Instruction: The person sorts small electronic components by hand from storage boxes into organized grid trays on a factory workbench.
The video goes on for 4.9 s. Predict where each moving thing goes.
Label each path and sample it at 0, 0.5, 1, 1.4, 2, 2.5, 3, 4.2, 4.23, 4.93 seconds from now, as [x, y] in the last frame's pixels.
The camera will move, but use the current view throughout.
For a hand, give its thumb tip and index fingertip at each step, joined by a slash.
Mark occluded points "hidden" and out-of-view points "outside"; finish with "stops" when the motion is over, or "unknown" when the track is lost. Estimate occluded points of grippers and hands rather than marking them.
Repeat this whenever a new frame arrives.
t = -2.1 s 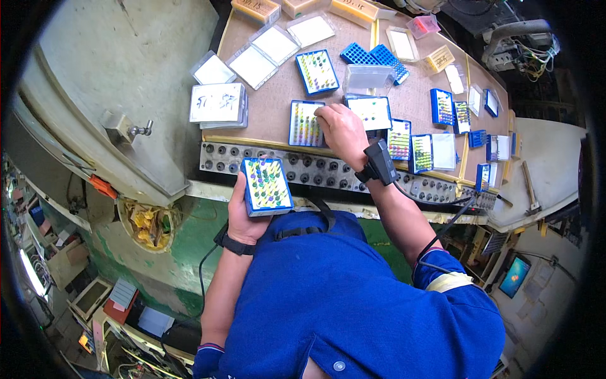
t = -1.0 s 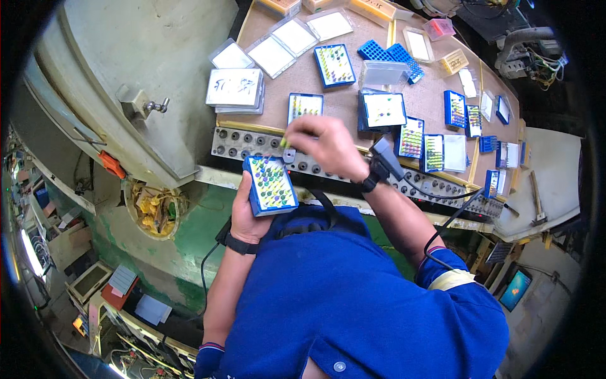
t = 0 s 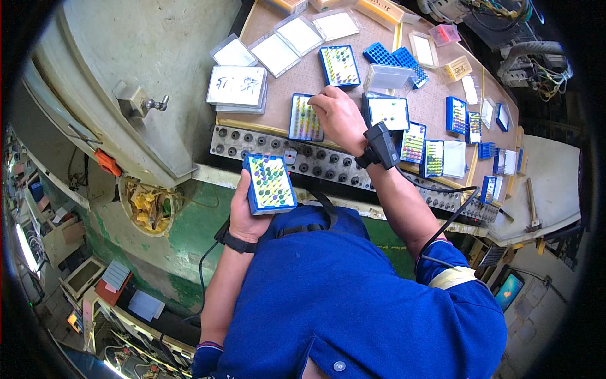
blue tray of green and yellow drill bits: [270, 184] [264, 184] [273, 185] [282, 188] [276, 186] [276, 184] [275, 184] [264, 181] [263, 182] [277, 186]
small purple-collared drill bit: hidden hidden [285, 168] [282, 163] [308, 128] [322, 108] [325, 102] [319, 108] [319, 108] hidden
left hand: [239, 170]/[268, 158] [228, 169]/[267, 155] [234, 171]/[272, 158] [252, 174]/[282, 164] [243, 168]/[278, 159] [243, 167]/[277, 158] [243, 168]/[275, 158] [226, 169]/[270, 153] [227, 169]/[270, 153] [243, 170]/[275, 161]
right hand: [316, 105]/[314, 102] [315, 110]/[314, 103] [295, 169]/[291, 162] [294, 159]/[289, 151] [313, 125]/[308, 124] [325, 111]/[324, 109] [329, 101]/[330, 97] [324, 107]/[325, 101] [324, 108]/[326, 102] [280, 161]/[278, 153]

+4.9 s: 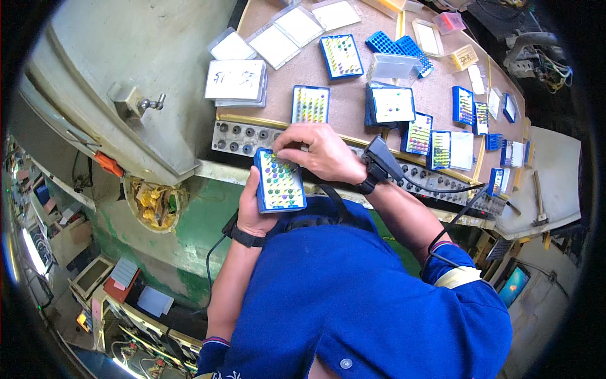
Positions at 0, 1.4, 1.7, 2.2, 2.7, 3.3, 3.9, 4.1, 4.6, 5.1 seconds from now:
blue tray of green and yellow drill bits: [280, 180] [307, 175] [338, 164] [437, 110] [431, 92] [437, 98] stops
blue hinged-lid box of purple drill bits: [507, 153] [507, 153] [507, 153] [507, 153] [507, 153] [507, 153] [507, 153] [503, 149] [516, 147] [366, 190]
blue tray with rows of multicolored drill bits: [310, 106] [310, 106] [310, 106] [310, 106] [310, 106] [323, 106] [344, 108] stops
left hand: [246, 165]/[278, 155] [276, 169]/[299, 142] [309, 172]/[315, 143] [316, 140]/[306, 115] [296, 115]/[262, 95] [309, 116]/[281, 100] [315, 116]/[290, 92] [299, 117]/[283, 105] [367, 157]/[366, 145] [327, 144]/[374, 140]
right hand: [282, 155]/[280, 147] [360, 152]/[359, 138] [346, 207]/[360, 148] [422, 131]/[443, 121] [416, 107]/[440, 102] [482, 187]/[494, 193] [493, 167]/[507, 172] [493, 153]/[508, 151] [502, 155]/[517, 147] [394, 210]/[398, 159]

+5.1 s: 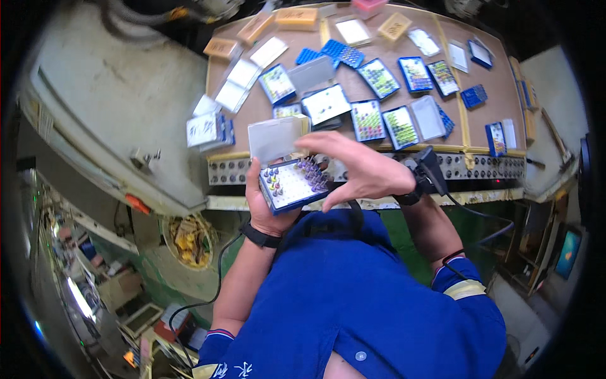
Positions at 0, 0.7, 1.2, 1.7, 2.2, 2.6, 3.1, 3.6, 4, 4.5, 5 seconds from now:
blue hinged-lid box of purple drill bits: [294, 184] [245, 209] [243, 198] [244, 182] [241, 181] [242, 185] [241, 190] [228, 205] [222, 216] [229, 207] [229, 199]
blue tray with rows of multicolored drill bits: [289, 114] [289, 114] [289, 114] [289, 114] [285, 125] [287, 126] [287, 125] [287, 125] [252, 138] stops
small purple-collared drill bit: hidden [268, 196] [277, 164] [283, 108] [283, 109] [287, 106] hidden hidden hidden hidden hidden
small purple-collared drill bit: hidden hidden hidden hidden hidden hidden hidden hidden hidden [243, 197] [256, 123]
left hand: [248, 156]/[295, 142] [202, 200]/[239, 173] [203, 189]/[244, 166] [209, 172]/[249, 152] [208, 171]/[247, 152] [209, 177]/[247, 156] [208, 182]/[246, 160] [194, 202]/[228, 171] [190, 214]/[221, 183] [199, 204]/[224, 180] [201, 197]/[230, 174]
right hand: [326, 195]/[304, 148] [272, 195]/[271, 189] [280, 159]/[278, 156] [288, 106]/[288, 104] [289, 108]/[287, 108] [293, 105]/[290, 104] [294, 112]/[291, 107] [299, 134]/[290, 112] [263, 150]/[257, 128] [249, 198]/[246, 192] [259, 121]/[260, 118]

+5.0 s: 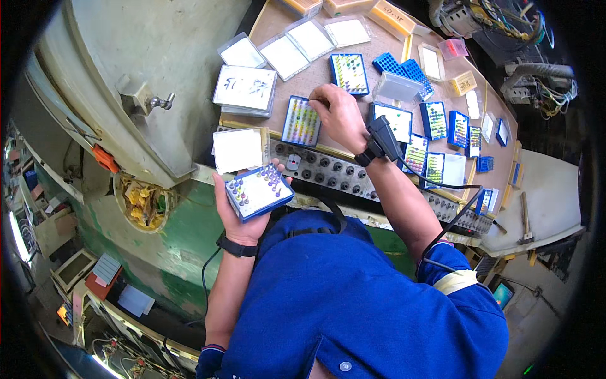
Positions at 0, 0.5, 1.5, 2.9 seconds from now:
blue hinged-lid box of purple drill bits: [259, 191] [255, 189] [253, 190] [294, 204]
left hand: [210, 174]/[256, 154] [206, 172]/[250, 152] [203, 177]/[245, 153] [258, 166]/[303, 166]
right hand: [313, 103]/[315, 100] [312, 108]/[310, 104] [288, 173]/[286, 164] [319, 182]/[309, 169]

